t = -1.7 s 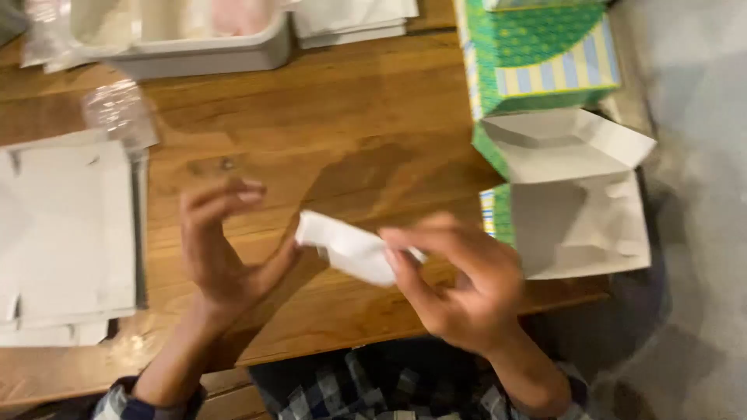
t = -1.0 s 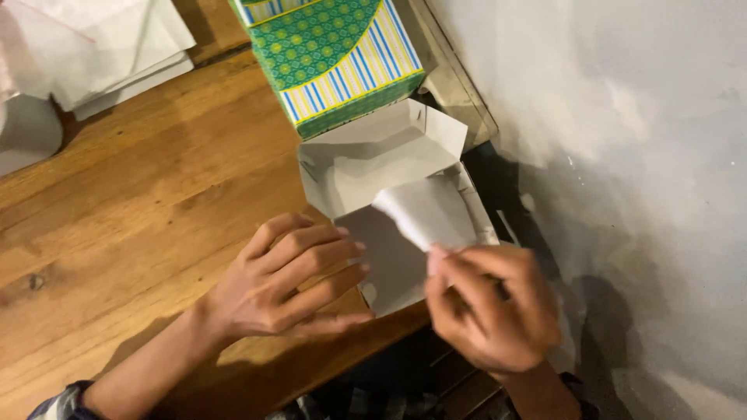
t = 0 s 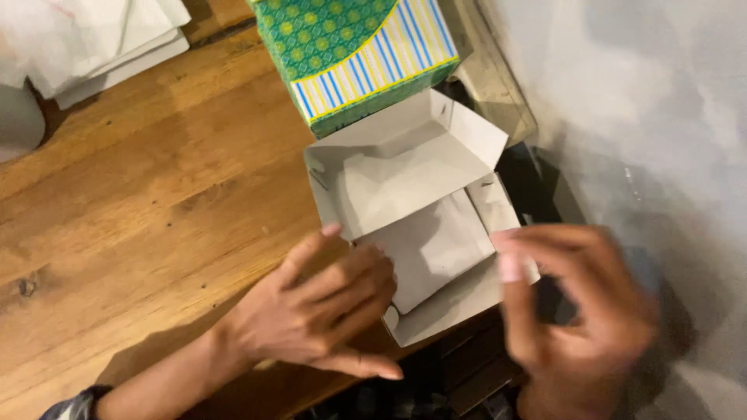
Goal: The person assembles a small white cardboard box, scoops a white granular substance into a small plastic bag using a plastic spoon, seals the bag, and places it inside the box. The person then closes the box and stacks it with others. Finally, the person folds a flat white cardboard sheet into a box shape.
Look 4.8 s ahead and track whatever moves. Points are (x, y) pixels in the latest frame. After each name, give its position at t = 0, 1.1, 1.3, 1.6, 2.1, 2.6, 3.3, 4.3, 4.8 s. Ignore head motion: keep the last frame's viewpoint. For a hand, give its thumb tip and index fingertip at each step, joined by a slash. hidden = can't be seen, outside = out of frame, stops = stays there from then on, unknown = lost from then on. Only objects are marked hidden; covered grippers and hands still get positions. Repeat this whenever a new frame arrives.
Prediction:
open green patterned cardboard box with white interior: (418, 215) (323, 257) (283, 252) (253, 253) (231, 179) (243, 168) (277, 145) stops
left hand: (400, 381)/(387, 288) outside/(265, 373) (289, 394)/(230, 357) (238, 383)/(207, 375) (195, 292)/(188, 312) (115, 318)/(85, 276) outside outside outside
right hand: (510, 244)/(498, 242) (406, 298)/(401, 267) (339, 309)/(332, 272) (291, 325)/(289, 284) (264, 232)/(247, 194) (272, 225)/(237, 201) outside outside outside

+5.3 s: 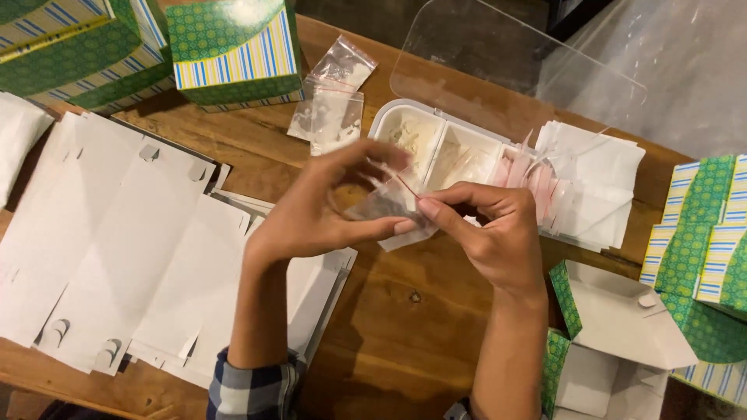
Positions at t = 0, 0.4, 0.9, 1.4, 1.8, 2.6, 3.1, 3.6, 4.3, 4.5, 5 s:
small clear zip bag with red seal: (392, 215) (398, 217) (400, 223) (405, 217) (403, 207) (441, 167) (459, 160) (413, 207) (426, 210) stops
left hand: (407, 230)/(407, 170) (418, 191)/(415, 162) (424, 188)/(421, 165) (423, 192)/(425, 166) (434, 200)/(437, 160) (438, 169)/(435, 168) (457, 188)/(451, 186) (394, 159)/(417, 134) (436, 252)/(458, 154) (445, 240)/(458, 165) (456, 251)/(463, 172)
right hand: (422, 204)/(422, 208) (424, 198)/(426, 201) (430, 189)/(434, 212) (450, 198)/(438, 220) (439, 212)/(434, 211) (449, 176)/(443, 175) (452, 184)/(464, 172) (455, 197)/(447, 214) (445, 191)/(445, 191) (448, 189)/(447, 191) (464, 186)/(450, 186)

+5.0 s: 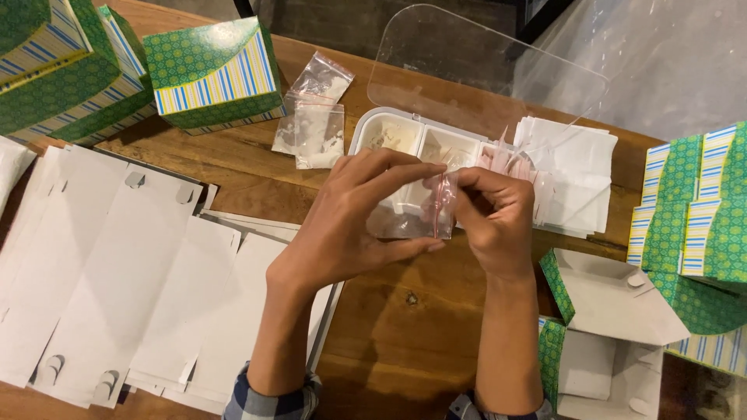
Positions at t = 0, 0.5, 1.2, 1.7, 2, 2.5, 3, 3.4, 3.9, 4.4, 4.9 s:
small clear zip bag with red seal: (412, 208) (331, 149) (328, 143) (336, 148) (333, 150) (327, 157) (361, 169) (378, 170) (369, 167) (360, 168) (356, 167)
small white plastic spoon: hidden (398, 194) (395, 157) (397, 141) (404, 134) (404, 150) (445, 139) (478, 137) (434, 141) (396, 155) (408, 149)
left hand: (442, 248)/(441, 171) (358, 156)/(338, 113) (350, 150)/(327, 110) (368, 158)/(340, 116) (367, 159)/(336, 115) (363, 162)/(325, 111) (395, 181)/(360, 129) (413, 186)/(388, 129) (414, 180)/(380, 121) (409, 175)/(369, 116) (401, 177)/(360, 116)
right hand: (445, 185)/(432, 186) (397, 235)/(393, 197) (422, 154)/(414, 148) (421, 138)/(415, 129) (423, 131)/(421, 125) (423, 140)/(418, 137) (479, 125)/(472, 119) (519, 122)/(515, 115) (466, 130)/(463, 122) (409, 156)/(409, 150) (440, 150)/(440, 144)

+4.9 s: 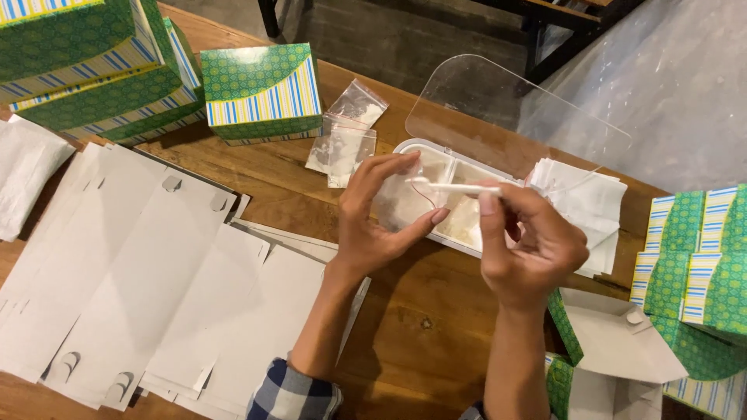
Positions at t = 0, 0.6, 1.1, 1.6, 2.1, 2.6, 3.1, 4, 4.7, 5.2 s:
small clear zip bag with red seal: (405, 198) (376, 180) (379, 180) (379, 190) (389, 196) (389, 194) (386, 196) (360, 174) (345, 167) (366, 185)
small white plastic spoon: (458, 188) (454, 173) (429, 178) (447, 176) (488, 167) (460, 173) (421, 184) (462, 170) (436, 186) (437, 182)
left hand: (446, 212)/(416, 153) (395, 191)/(381, 152) (399, 191)/(386, 157) (407, 193)/(386, 151) (423, 205)/(398, 157) (424, 206)/(397, 157) (421, 203)/(394, 152) (378, 180)/(365, 141) (346, 174)/(345, 140) (398, 189)/(374, 147)
right hand: (490, 192)/(489, 188) (473, 175)/(471, 167) (439, 182)/(433, 177) (471, 172)/(467, 164) (526, 166)/(522, 158) (494, 169)/(493, 159) (442, 190)/(442, 181) (494, 170)/(494, 157) (458, 179)/(454, 168) (460, 175)/(458, 165)

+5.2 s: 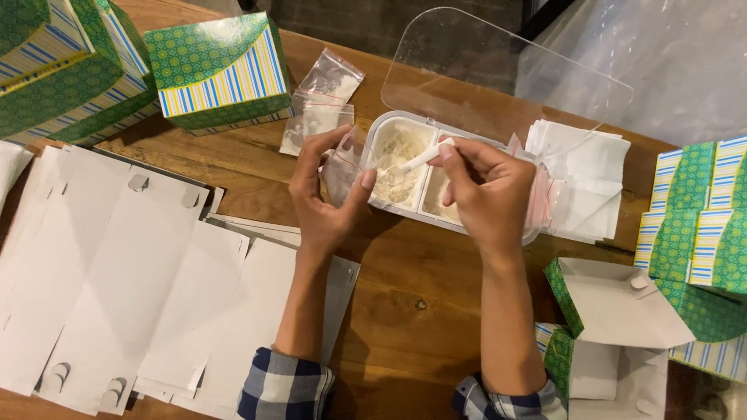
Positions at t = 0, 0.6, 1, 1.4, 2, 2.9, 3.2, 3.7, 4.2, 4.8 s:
small clear zip bag with red seal: (342, 170) (363, 181) (365, 182) (352, 183) (352, 182) (309, 165) (324, 153) (340, 163) (362, 181) (387, 186)
small white plastic spoon: (421, 159) (467, 142) (441, 149) (401, 165) (380, 172) (443, 153) (429, 157) (427, 171) (459, 158) (459, 156)
left hand: (378, 171)/(347, 127) (404, 186)/(370, 140) (403, 189)/(366, 140) (396, 185)/(354, 137) (392, 184)/(351, 137) (257, 150)/(316, 120) (326, 162)/(325, 124) (344, 167)/(339, 131) (396, 182)/(364, 138) (420, 196)/(391, 147)
right hand: (446, 149)/(443, 138) (508, 133)/(507, 122) (481, 141)/(482, 127) (432, 167)/(433, 154) (402, 176)/(396, 173) (472, 155)/(471, 141) (452, 155)/(446, 142) (447, 170)/(441, 157) (492, 148)/(489, 137) (499, 145)/(494, 135)

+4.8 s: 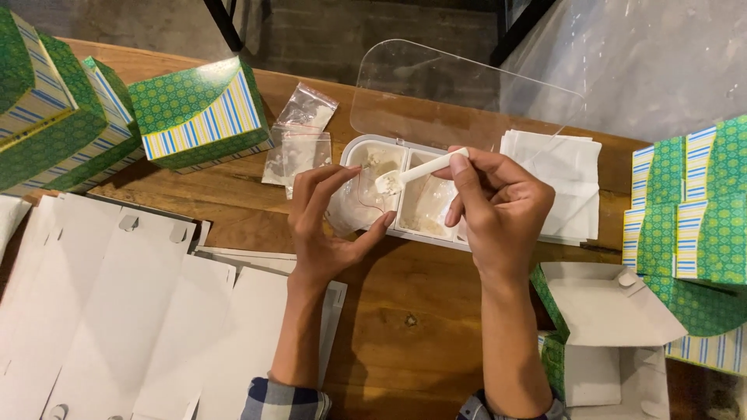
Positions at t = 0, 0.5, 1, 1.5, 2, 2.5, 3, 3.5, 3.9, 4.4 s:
small clear zip bag with red seal: (358, 204) (353, 208) (353, 211) (344, 206) (288, 194) (295, 192) (317, 195) (332, 204) (345, 210) (337, 217)
small white plastic spoon: (423, 170) (376, 200) (378, 195) (384, 184) (424, 164) (394, 178) (383, 179) (404, 171) (423, 167) (359, 214)
left hand: (392, 211)/(357, 168) (390, 212)/(354, 169) (391, 216)/(360, 173) (373, 211)/(345, 168) (235, 190)/(286, 149) (265, 196)/(297, 156) (322, 203)/(327, 169) (350, 209)/(335, 170) (375, 216)/(349, 175) (373, 210)/(339, 174)
right hand: (457, 157)/(453, 148) (384, 202)/(379, 196) (388, 195)/(383, 189) (412, 190)/(412, 178) (461, 167)/(461, 148) (418, 174)/(416, 160) (402, 175)/(401, 163) (437, 159)/(434, 148) (460, 156)/(456, 143) (373, 215)/(365, 216)

